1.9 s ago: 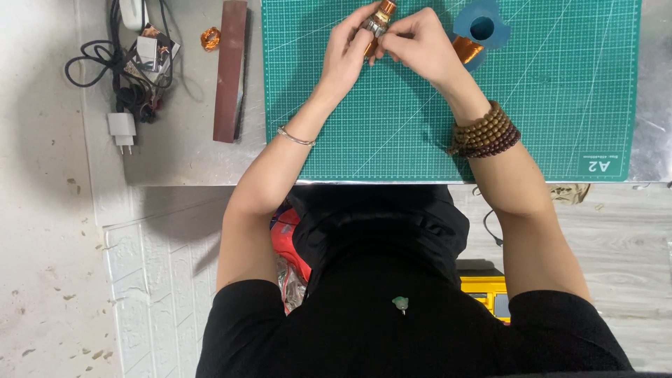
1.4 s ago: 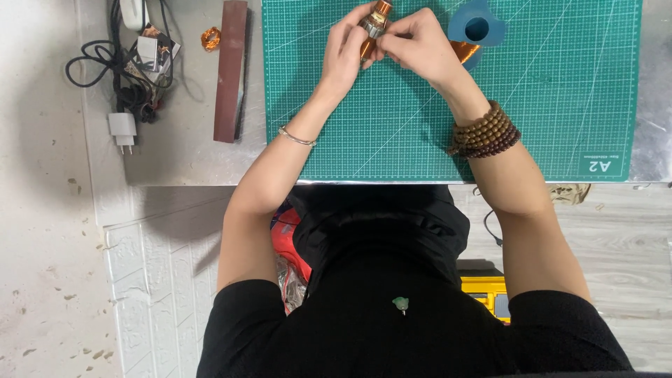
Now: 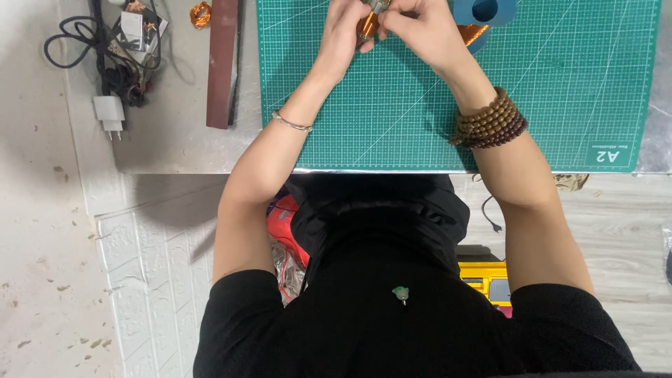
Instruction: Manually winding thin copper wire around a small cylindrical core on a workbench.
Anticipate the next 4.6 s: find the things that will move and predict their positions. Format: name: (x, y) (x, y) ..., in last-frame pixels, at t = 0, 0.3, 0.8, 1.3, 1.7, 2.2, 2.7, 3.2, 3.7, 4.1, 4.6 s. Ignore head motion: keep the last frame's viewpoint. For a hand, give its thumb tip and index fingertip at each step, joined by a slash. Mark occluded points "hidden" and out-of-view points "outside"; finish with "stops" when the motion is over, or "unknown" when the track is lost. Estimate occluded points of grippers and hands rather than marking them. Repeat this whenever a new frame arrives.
left hand: (371, 8)/(374, 21) (369, 13)/outside (374, 14)/outside (376, 19)/outside (385, 7)/outside outside/(376, 13) outside/(377, 8) outside/(348, 4) outside/(375, 15) outside/(366, 18) outside/(372, 8)
right hand: (383, 19)/(382, 37) (380, 20)/(377, 41) (380, 19)/(375, 43) (379, 22)/(376, 44) (386, 15)/(379, 39) (382, 4)/outside (380, 1)/outside outside outside (378, 0)/outside outside

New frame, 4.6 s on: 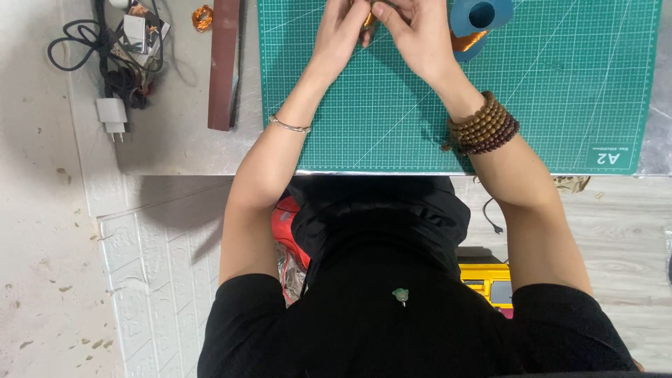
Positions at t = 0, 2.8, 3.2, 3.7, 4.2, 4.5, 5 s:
copper-wound cylindrical motor core: (370, 16) outside outside outside outside outside outside
blue spool of copper wire: (474, 28) (474, 28) (474, 28) (511, 23) (553, 2) (570, 19) (572, 13)
left hand: outside/(371, 12) outside outside outside outside outside outside
right hand: (375, 3)/outside (530, 82)/(520, 36) (462, 26)/(473, 30) outside/(549, 24) outside/(572, 13) outside/(600, 12) outside/(594, 13)

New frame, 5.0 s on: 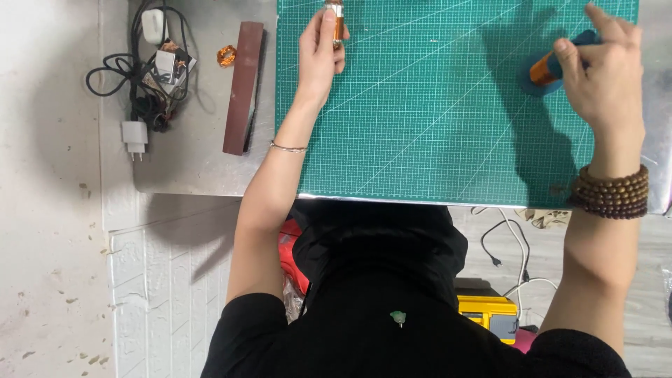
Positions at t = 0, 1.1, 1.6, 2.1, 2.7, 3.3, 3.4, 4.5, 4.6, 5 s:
copper-wound cylindrical motor core: (336, 18) (372, 33) (379, 39) (382, 42) (378, 48) stops
blue spool of copper wire: (554, 66) (569, 69) stops
left hand: (330, 16)/(343, 21) (371, 36)/(381, 35) (382, 42)/(386, 49) (384, 46)/(386, 50) (372, 52)/(388, 45) (373, 51)/(387, 47) (373, 55)/(387, 47) (372, 51)/(381, 55) (370, 54)/(372, 62) (373, 57)/(375, 64)
right hand: (561, 41)/(574, 68) (380, 38)/(384, 51) (382, 43)/(385, 55) (385, 47)/(390, 59) (377, 54)/(389, 67) (378, 56)/(389, 67) (378, 55)/(389, 67) (384, 50)/(389, 63) (382, 53)/(389, 65) (380, 55)/(386, 66)

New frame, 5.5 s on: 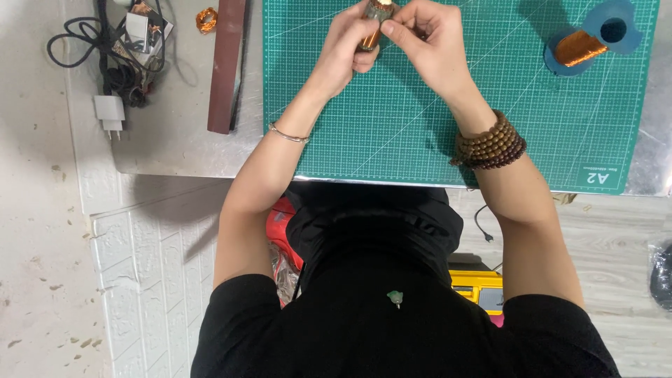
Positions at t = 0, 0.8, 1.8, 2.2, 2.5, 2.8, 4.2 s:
left hand: (382, 19)/(392, 25) (372, 11)/(384, 29) (375, 31)/(378, 34) (376, 34)/(389, 23) (375, 35)/(391, 22) (375, 36)/(392, 19) (376, 29)/(377, 29)

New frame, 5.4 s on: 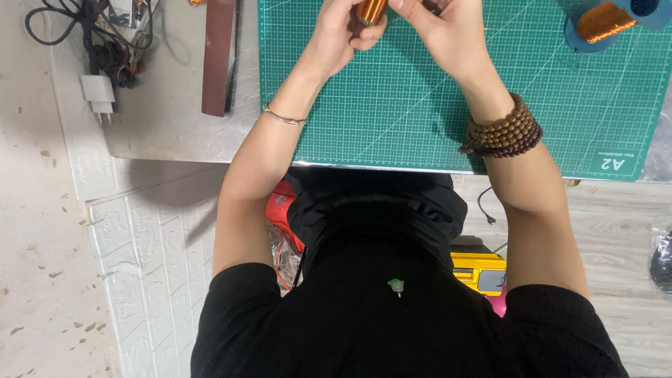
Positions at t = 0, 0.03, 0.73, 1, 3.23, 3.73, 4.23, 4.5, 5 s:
left hand: outside/(369, 18) outside/(369, 18) outside/(379, 13) outside/(365, 15) outside/(386, 6) outside/(379, 13) outside/(380, 17) outside/(366, 23) (381, 4)/(378, 5)

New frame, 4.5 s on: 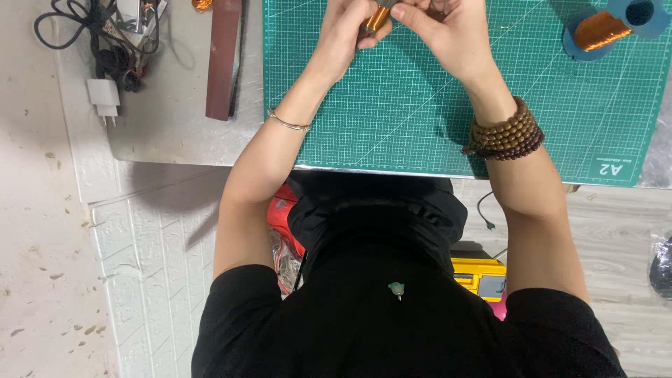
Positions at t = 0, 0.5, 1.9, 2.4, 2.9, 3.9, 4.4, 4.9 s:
left hand: outside/(369, 31) (384, 13)/(381, 14) (390, 5)/(398, 13) (388, 0)/(397, 13) (388, 13)/(384, 25) (391, 21)/(375, 35) outside/(387, 18) outside/(392, 15)

